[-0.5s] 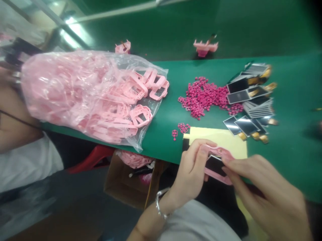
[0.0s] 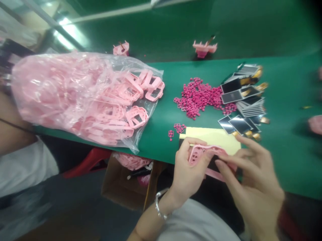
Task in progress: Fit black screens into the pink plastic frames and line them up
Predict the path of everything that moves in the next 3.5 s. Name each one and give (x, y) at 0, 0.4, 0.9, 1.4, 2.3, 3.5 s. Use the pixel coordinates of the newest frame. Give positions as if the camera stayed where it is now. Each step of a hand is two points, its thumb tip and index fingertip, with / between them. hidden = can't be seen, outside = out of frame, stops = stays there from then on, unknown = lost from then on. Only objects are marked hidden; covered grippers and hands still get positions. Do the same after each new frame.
pink plastic frame: (209, 163) (205, 161) (182, 146) (195, 142) (201, 150) (177, 144)
black screen with ribbon cable: (213, 163) (209, 162) (186, 146) (200, 142) (206, 150) (182, 143)
black foam strip: hidden hidden hidden (229, 150) (209, 150) hidden
left hand: (213, 148)/(206, 148) (201, 150)/(197, 152) (173, 139)/(173, 140) (188, 135)/(188, 135) (200, 144)/(193, 140) (162, 132)/(175, 135)
right hand: (218, 161)/(220, 153) (213, 154)/(206, 146) (206, 152)/(207, 141) (230, 158)/(231, 153) (216, 142)/(223, 124) (209, 122)/(209, 120)

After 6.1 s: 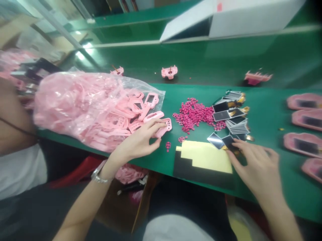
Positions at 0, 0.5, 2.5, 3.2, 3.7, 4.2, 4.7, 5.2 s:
pink plastic frame: (160, 127) (149, 136) (179, 162) (193, 167) (198, 174) (199, 170) (197, 173) (186, 161)
black screen with ribbon cable: (230, 142) (229, 146) hidden hidden (198, 175) (202, 174) (198, 174) (188, 162)
left hand: (159, 136)/(169, 127) (151, 135)/(150, 125) (192, 157)/(189, 156) (186, 156)/(193, 156) (189, 157)/(199, 162) (202, 159)/(200, 160) (194, 163)/(194, 165) (176, 153)/(179, 154)
right hand: (232, 151)/(235, 146) (219, 150)/(220, 146) unknown

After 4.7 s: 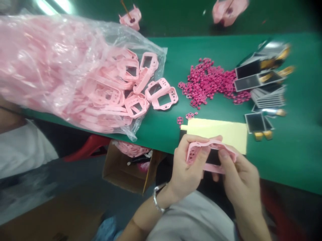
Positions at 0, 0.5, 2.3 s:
pink plastic frame: (211, 156) (197, 142) (208, 143)
black screen with ribbon cable: (213, 157) (199, 142) (209, 143)
left hand: (209, 145)/(209, 147) (185, 133)/(188, 134) (195, 131)/(204, 129)
right hand: (216, 150)/(208, 152) (209, 145)/(208, 138) (229, 150)/(226, 149)

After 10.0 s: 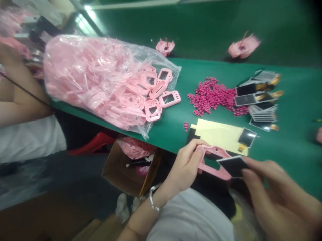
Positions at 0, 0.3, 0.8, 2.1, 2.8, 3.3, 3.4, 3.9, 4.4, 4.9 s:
pink plastic frame: (214, 163) (217, 168) (216, 159) (188, 141) (206, 148) (211, 152) (217, 154) (206, 148) (222, 147) (221, 161)
black screen with ribbon cable: (234, 167) (215, 169) (219, 159) (187, 141) (207, 148) (211, 152) (217, 154) (207, 149) (221, 147) (220, 161)
yellow sheet with black foam strips: (218, 141) (218, 141) (218, 141) (218, 141) (218, 141) (218, 141) (218, 141) (227, 143) (205, 138) (205, 138)
black foam strip: hidden hidden hidden hidden hidden hidden hidden (254, 161) (242, 161) (227, 161)
magenta button piece: (186, 126) (186, 126) (186, 126) (192, 137) (191, 144) (196, 148) (202, 148) (203, 149) (204, 149) (206, 150)
left hand: (203, 145)/(211, 149) (208, 148)/(219, 152) (218, 147)/(213, 148) (174, 131)/(186, 133) (196, 143)/(200, 138) (203, 153)/(206, 139) (208, 151)/(212, 141) (202, 146)/(204, 140) (213, 141)/(222, 135) (210, 149)/(221, 145)
right hand: (237, 170)/(233, 162) (225, 173)/(220, 168) (225, 160)/(227, 146) (194, 140)/(192, 139) (230, 162)/(224, 156) (243, 161)/(247, 153) (244, 161)/(247, 153) (255, 158)/(256, 159) unknown

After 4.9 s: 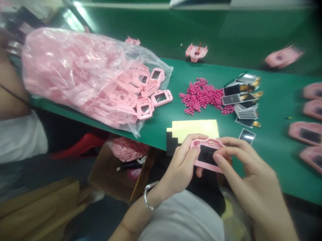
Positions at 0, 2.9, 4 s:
pink plastic frame: (162, 98) (161, 108) (201, 163)
black screen with ribbon cable: (247, 137) (244, 146) (216, 158)
left hand: (199, 144)/(209, 140) (160, 109)/(164, 98) (192, 141)/(200, 147)
right hand: (217, 155)/(216, 158) (242, 151)/(245, 142) (216, 163)/(216, 158)

